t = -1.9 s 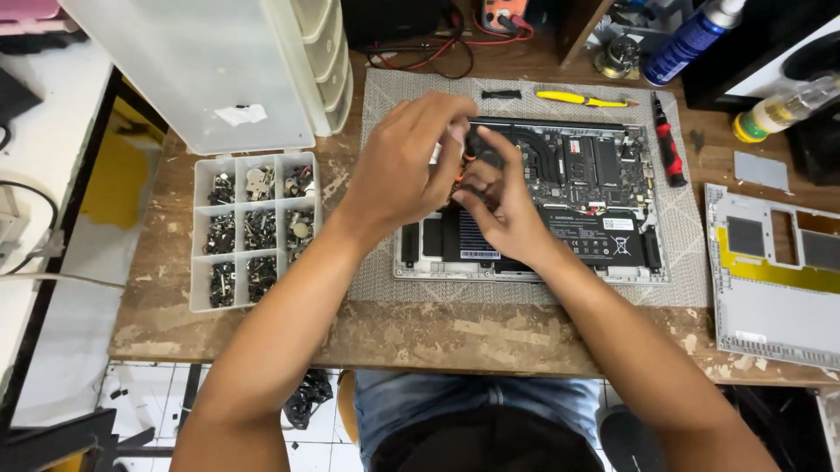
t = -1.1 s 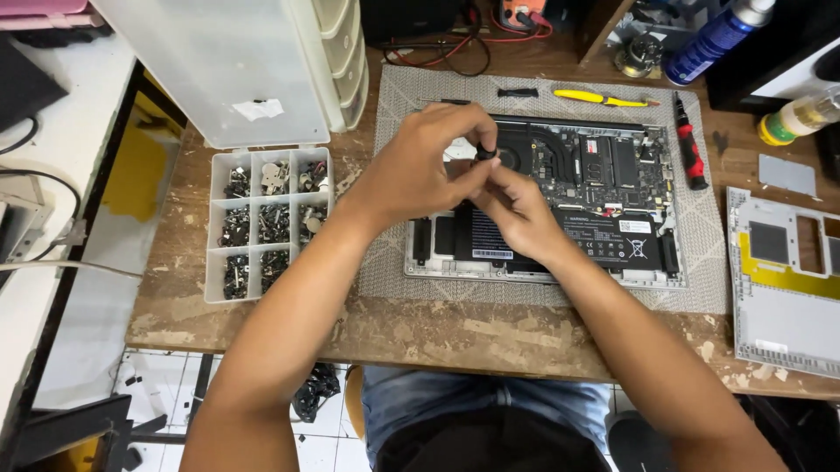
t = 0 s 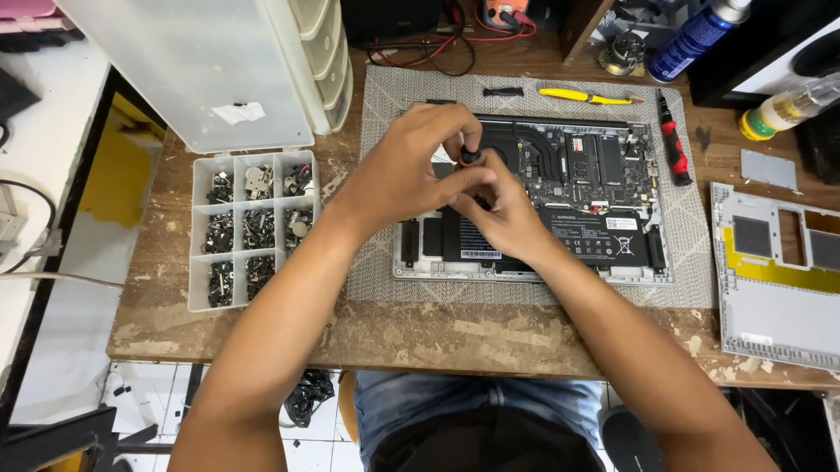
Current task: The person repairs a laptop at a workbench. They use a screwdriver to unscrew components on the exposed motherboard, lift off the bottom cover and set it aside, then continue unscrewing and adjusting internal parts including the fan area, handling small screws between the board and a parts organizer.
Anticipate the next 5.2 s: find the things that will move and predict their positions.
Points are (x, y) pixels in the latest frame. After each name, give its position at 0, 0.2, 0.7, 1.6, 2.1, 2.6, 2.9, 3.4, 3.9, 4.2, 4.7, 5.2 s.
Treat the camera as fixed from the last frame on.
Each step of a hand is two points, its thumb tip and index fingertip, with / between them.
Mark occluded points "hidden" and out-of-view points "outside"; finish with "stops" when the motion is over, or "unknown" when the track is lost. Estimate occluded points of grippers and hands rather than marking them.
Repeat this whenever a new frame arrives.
orange and black screwdriver: (467, 164) (465, 158) (464, 159) (465, 161) (465, 164) (468, 163) (472, 165) (472, 167) (508, 141) (520, 139) stops
left hand: (486, 175)/(479, 150) (482, 168)/(480, 147) (478, 168)/(478, 146) (478, 170)/(481, 149) (479, 173)/(485, 146) (478, 169)/(486, 146) (478, 173)/(486, 151) (482, 177)/(487, 154) (461, 154)/(462, 160) (458, 182)/(453, 187) (459, 198)/(460, 192) (462, 190)/(464, 190)
right hand: (456, 193)/(453, 173) (461, 187)/(451, 186) (462, 187)/(452, 182) (459, 192)/(450, 180) (455, 194)/(449, 184) (462, 193)/(453, 179) (450, 195)/(448, 177) (455, 192)/(451, 183) (498, 159)/(493, 148) (520, 148)/(513, 143) (520, 147)/(515, 145) (512, 146)/(511, 145)

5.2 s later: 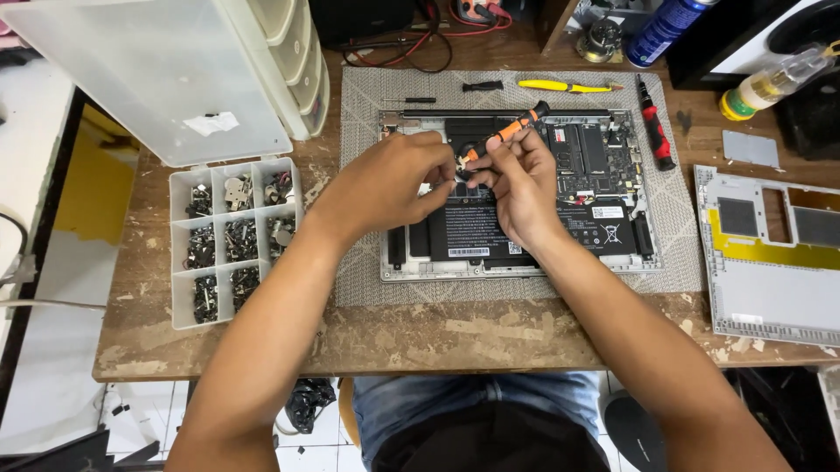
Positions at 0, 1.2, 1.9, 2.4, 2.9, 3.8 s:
orange and black screwdriver: (500, 136) (512, 150) (566, 212) (521, 191) (520, 191) (510, 192)
silver laptop bottom cover with yellow tape: (785, 257) (785, 257) (785, 257) (808, 260) (822, 249) outside
left hand: (444, 189)/(446, 189) (440, 196)/(477, 171) (579, 170)/(587, 146) (516, 154)/(512, 140) (517, 153)/(511, 141) (511, 149)/(493, 136)
right hand: (492, 141)/(493, 141) (508, 160)/(506, 154) (563, 212)/(548, 209) (702, 298)/(731, 271) (720, 297)/(738, 268) (546, 232)/(547, 207)

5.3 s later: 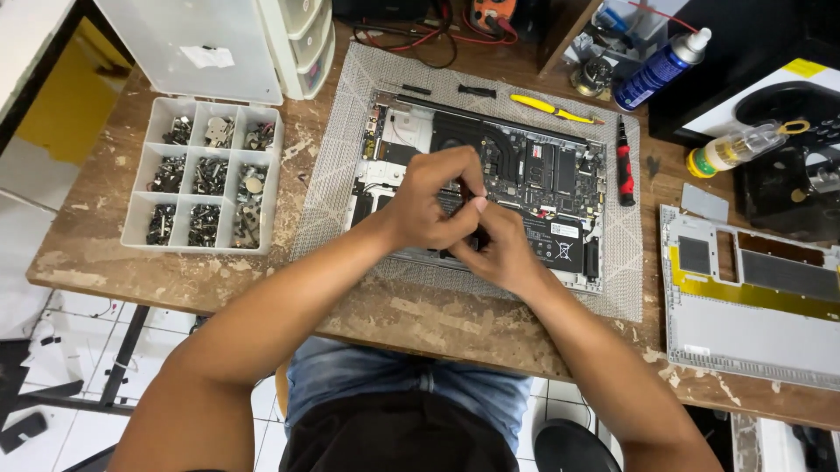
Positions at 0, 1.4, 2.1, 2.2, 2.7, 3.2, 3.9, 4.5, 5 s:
left hand: (489, 196)/(481, 200) (475, 203)/(481, 199) (480, 219)/(474, 197) (486, 220)/(480, 193) (478, 215)/(483, 194) (480, 205)/(483, 192) (490, 212)/(484, 194) (487, 205)/(486, 195) (482, 201)/(482, 194)

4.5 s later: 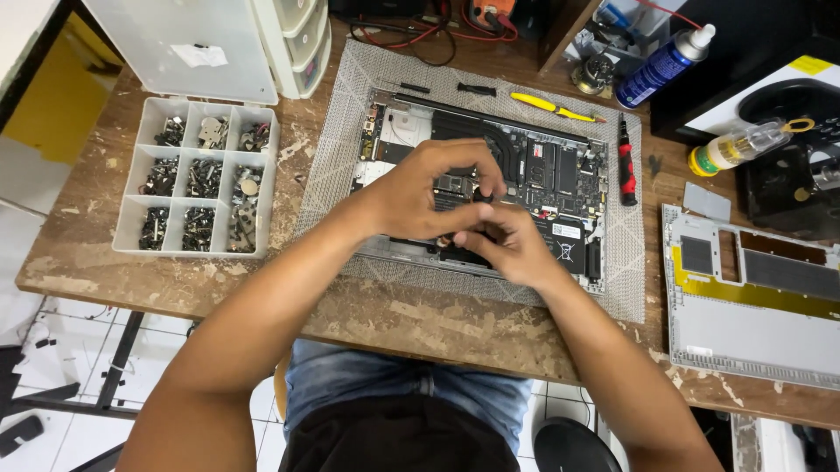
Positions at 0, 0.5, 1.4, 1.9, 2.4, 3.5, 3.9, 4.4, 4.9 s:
orange and black screwdriver: (469, 214) (466, 213) (468, 215) (468, 213) (470, 213) (471, 205) (463, 207) (465, 219) (456, 227)
left hand: (492, 209)/(491, 199) (486, 205)/(486, 198) (486, 213)/(488, 201) (494, 221)/(487, 199) (491, 209)/(492, 199) (482, 199)/(502, 175) (483, 211)/(488, 178) (480, 208)/(497, 187) (483, 232)/(474, 204)

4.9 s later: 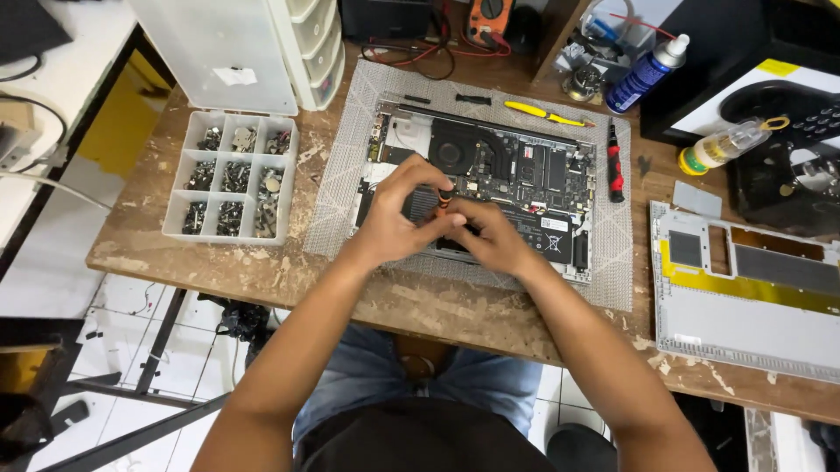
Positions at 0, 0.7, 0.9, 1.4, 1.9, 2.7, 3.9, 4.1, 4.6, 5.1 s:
left hand: (462, 213)/(453, 188) (456, 208)/(457, 189) (454, 210)/(462, 192) (453, 209)/(459, 194) (452, 206)/(456, 194) (446, 205)/(449, 189) (443, 200)/(437, 187) (444, 201)/(443, 186) (440, 199)/(445, 186) (449, 205)/(450, 188)
right hand: (436, 220)/(433, 223) (445, 229)/(440, 223) (442, 235)/(435, 220) (438, 237)/(436, 227) (438, 236)/(440, 225) (436, 225)/(432, 218) (426, 233)/(432, 220) (432, 231)/(428, 224) stops

